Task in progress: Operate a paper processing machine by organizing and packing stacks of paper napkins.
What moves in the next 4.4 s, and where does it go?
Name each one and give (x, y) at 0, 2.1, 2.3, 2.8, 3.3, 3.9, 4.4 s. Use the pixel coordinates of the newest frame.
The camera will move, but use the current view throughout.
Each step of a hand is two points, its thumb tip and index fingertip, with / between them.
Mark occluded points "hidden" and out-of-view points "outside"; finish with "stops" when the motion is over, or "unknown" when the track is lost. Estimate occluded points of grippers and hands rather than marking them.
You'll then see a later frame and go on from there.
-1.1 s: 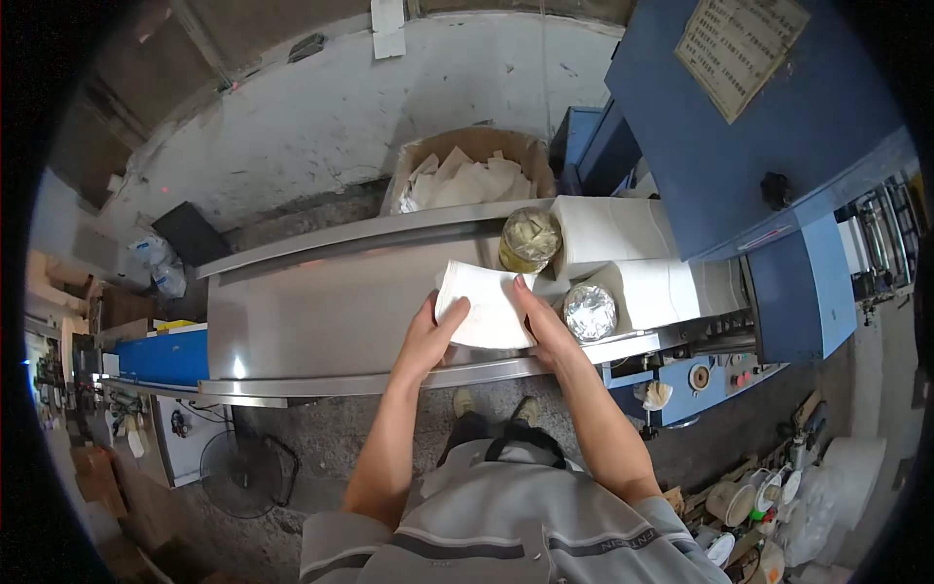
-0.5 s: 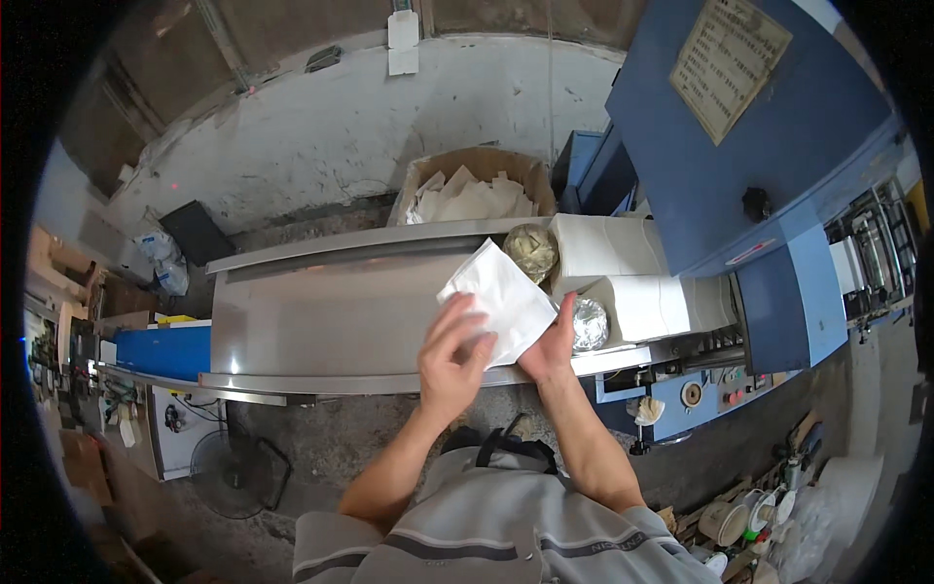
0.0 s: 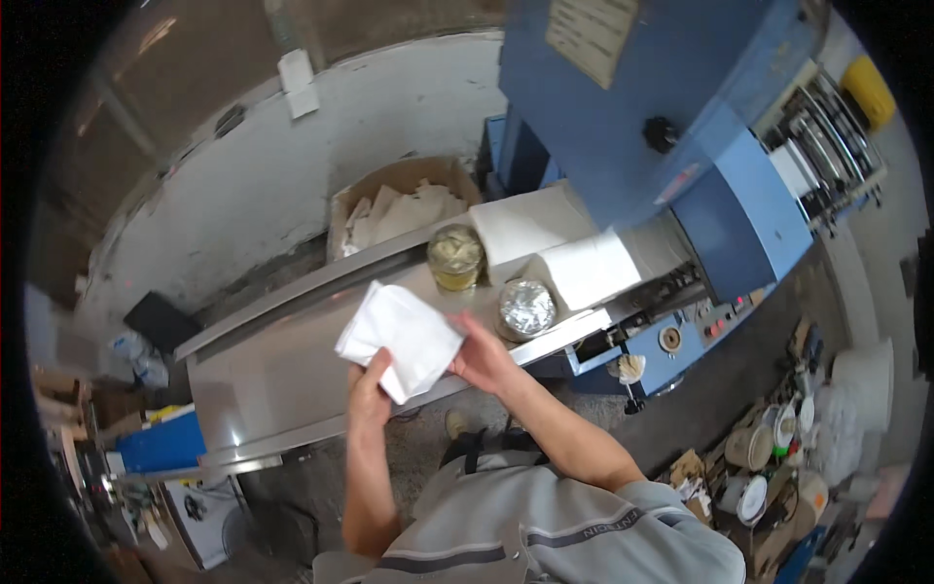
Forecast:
small stack of white napkins: (398, 340) (340, 352) stops
left hand: (387, 351)/(382, 332) (611, 430)/(606, 429) (644, 440)/(638, 438) (664, 438)/(658, 438) (680, 432)/(667, 435) (684, 431)/(674, 431) (671, 434)/(664, 435)
right hand: (469, 312)/(434, 317) (729, 326)/(730, 329) (723, 314)/(725, 320) (723, 317)/(721, 315) (720, 319)/(718, 315) (721, 322)/(718, 319) (710, 320)/(711, 312)

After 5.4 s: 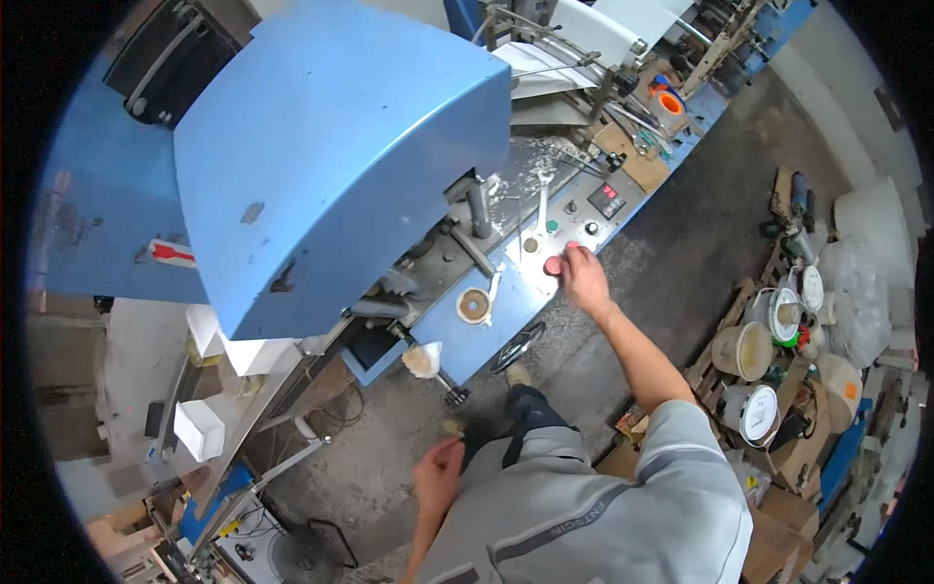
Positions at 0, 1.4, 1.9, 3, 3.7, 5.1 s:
small stack of white napkins: (203, 428) (203, 428) (203, 428) (177, 422) (184, 419) (183, 436)
left hand: (463, 447)/(458, 443) (236, 465)/(241, 461) (199, 441)/(214, 437) (187, 420)/(189, 410) (195, 407)/(209, 393) (198, 431)/(195, 417)
right hand: (571, 265)/(574, 254) (363, 441)/(359, 446) (215, 433)/(214, 417) (188, 417)/(196, 391) (204, 428)/(205, 386) (213, 363)/(198, 326)

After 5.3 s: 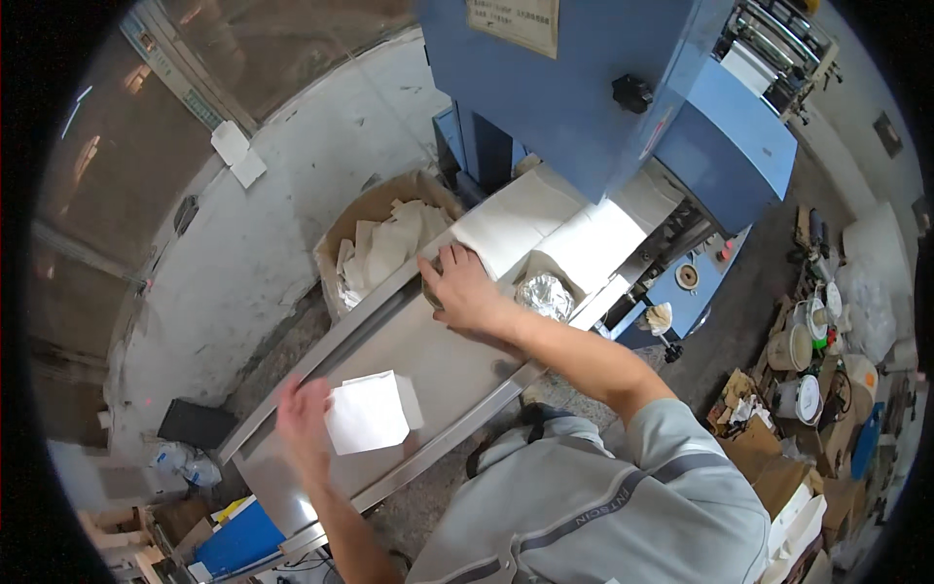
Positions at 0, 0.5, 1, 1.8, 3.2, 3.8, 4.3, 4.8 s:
yellowish tape-wrapped jar: (442, 283) (464, 346) (460, 343) (460, 343) (460, 343) (460, 340) (453, 346) (453, 346)
loose white napkin: hidden hidden hidden hidden (444, 262) (372, 342) (394, 344) (367, 326)
left hand: (323, 385)/(309, 371) (500, 206)/(452, 206) (494, 214)/(479, 222) (496, 215)/(462, 210) (466, 269)/(449, 256) (479, 359)/(442, 302) (391, 344)/(366, 342) (358, 334)/(353, 332)
right hand: (444, 316)/(430, 262) (441, 376)/(437, 327) (500, 250)/(505, 237) (536, 205)/(543, 196) (479, 294)/(478, 275) (487, 290)/(485, 272) (453, 300)/(447, 276) (466, 298)/(462, 271)

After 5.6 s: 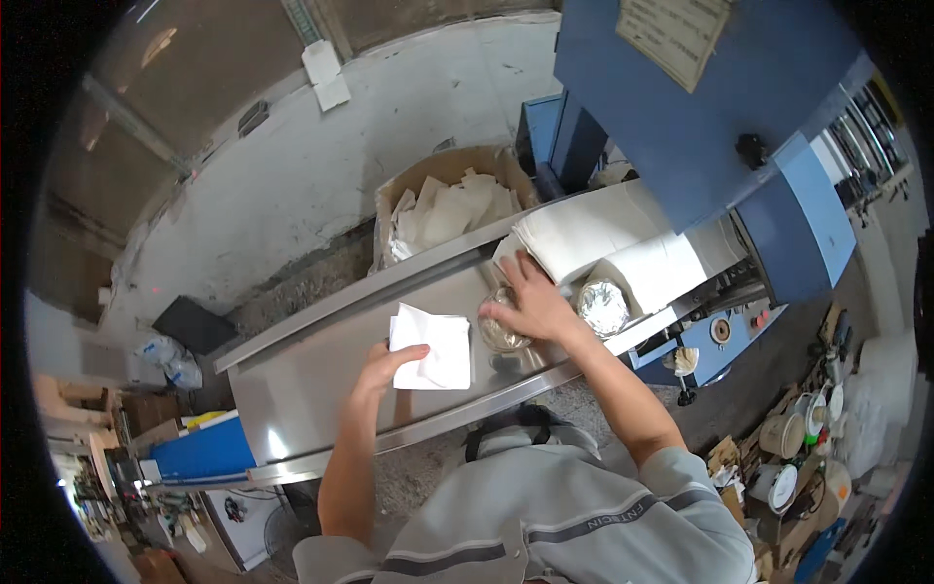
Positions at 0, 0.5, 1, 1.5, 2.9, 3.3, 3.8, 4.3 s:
small stack of white napkins: (430, 349) (431, 303) (421, 307) (435, 289) (510, 246) (502, 238) (500, 242) (494, 286)
yellowish tape-wrapped jar: (505, 323) (506, 318) (510, 319) (510, 319) (513, 309) (492, 320) (398, 384) (398, 384)
left hand: (427, 352)/(423, 341) (426, 302)/(398, 296) (416, 308)/(397, 299) (420, 295)/(415, 275) (528, 315)/(464, 264) (530, 333)/(487, 272) (482, 285)/(496, 274) (547, 205)/(542, 226)
right hand: (494, 309)/(514, 260) (503, 302)/(512, 273) (461, 304)/(489, 300) (529, 270)/(535, 242) (525, 248)/(543, 221) (523, 238)/(540, 216) (521, 251)/(538, 228) (512, 304)/(528, 258)

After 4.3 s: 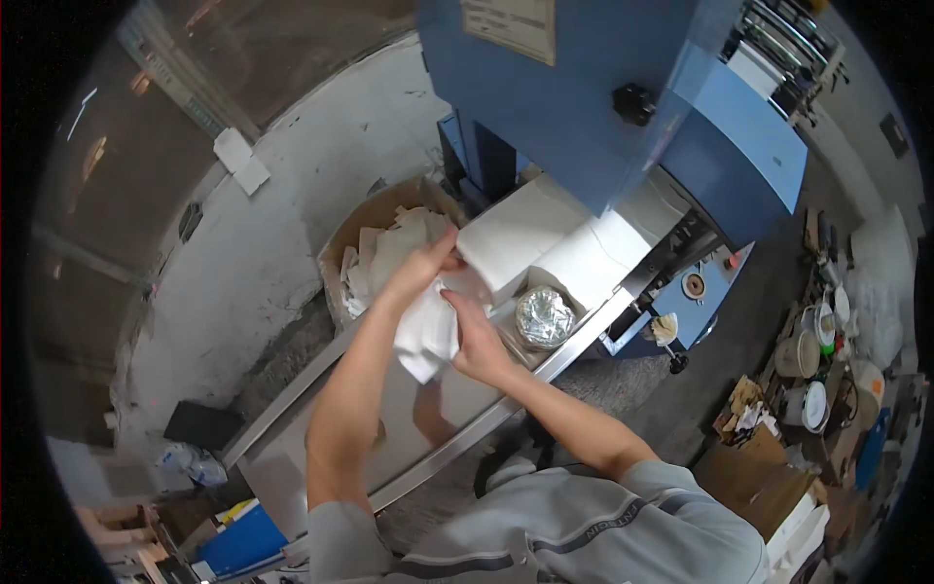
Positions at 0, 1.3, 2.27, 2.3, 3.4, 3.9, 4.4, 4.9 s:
small stack of white napkins: (428, 333) (448, 282) (373, 345) (373, 345) (379, 397) (377, 370) stops
long row of white napkins: (517, 234) (504, 245) (437, 317) (438, 317) (444, 349) (447, 321) stops
left hand: (461, 234)/(470, 252) (465, 285)/(444, 269) (379, 340)/(374, 328) (378, 337)/(374, 326) (363, 351)/(389, 365) (388, 364)/(377, 354) (381, 361)/(381, 354) (379, 366)/(377, 356)
right hand: (459, 339)/(459, 291) (542, 235)/(556, 222) (431, 291)/(454, 283) (430, 289)/(450, 285) (438, 253)/(445, 294) (460, 239)/(467, 272) (462, 255)/(466, 259) (466, 273)/(491, 268)

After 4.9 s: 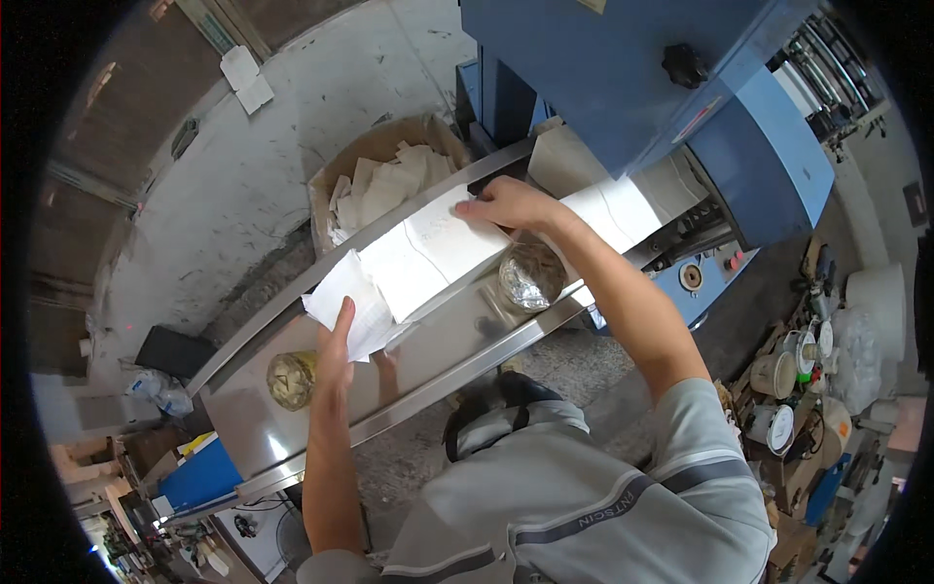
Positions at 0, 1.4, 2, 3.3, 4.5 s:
small stack of white napkins: (350, 305) (352, 304) (382, 253) hidden (435, 230)
long row of white napkins: (430, 253) (432, 254) (460, 213) (507, 193) (492, 198)
left hand: (352, 301)/(351, 291) (358, 297)/(360, 288) (369, 233)/(388, 241) unknown
right hand: (460, 211)/(486, 212) (453, 197)/(466, 210) (462, 148)/(476, 164) (536, 211)/(533, 200) (519, 219)/(517, 220)

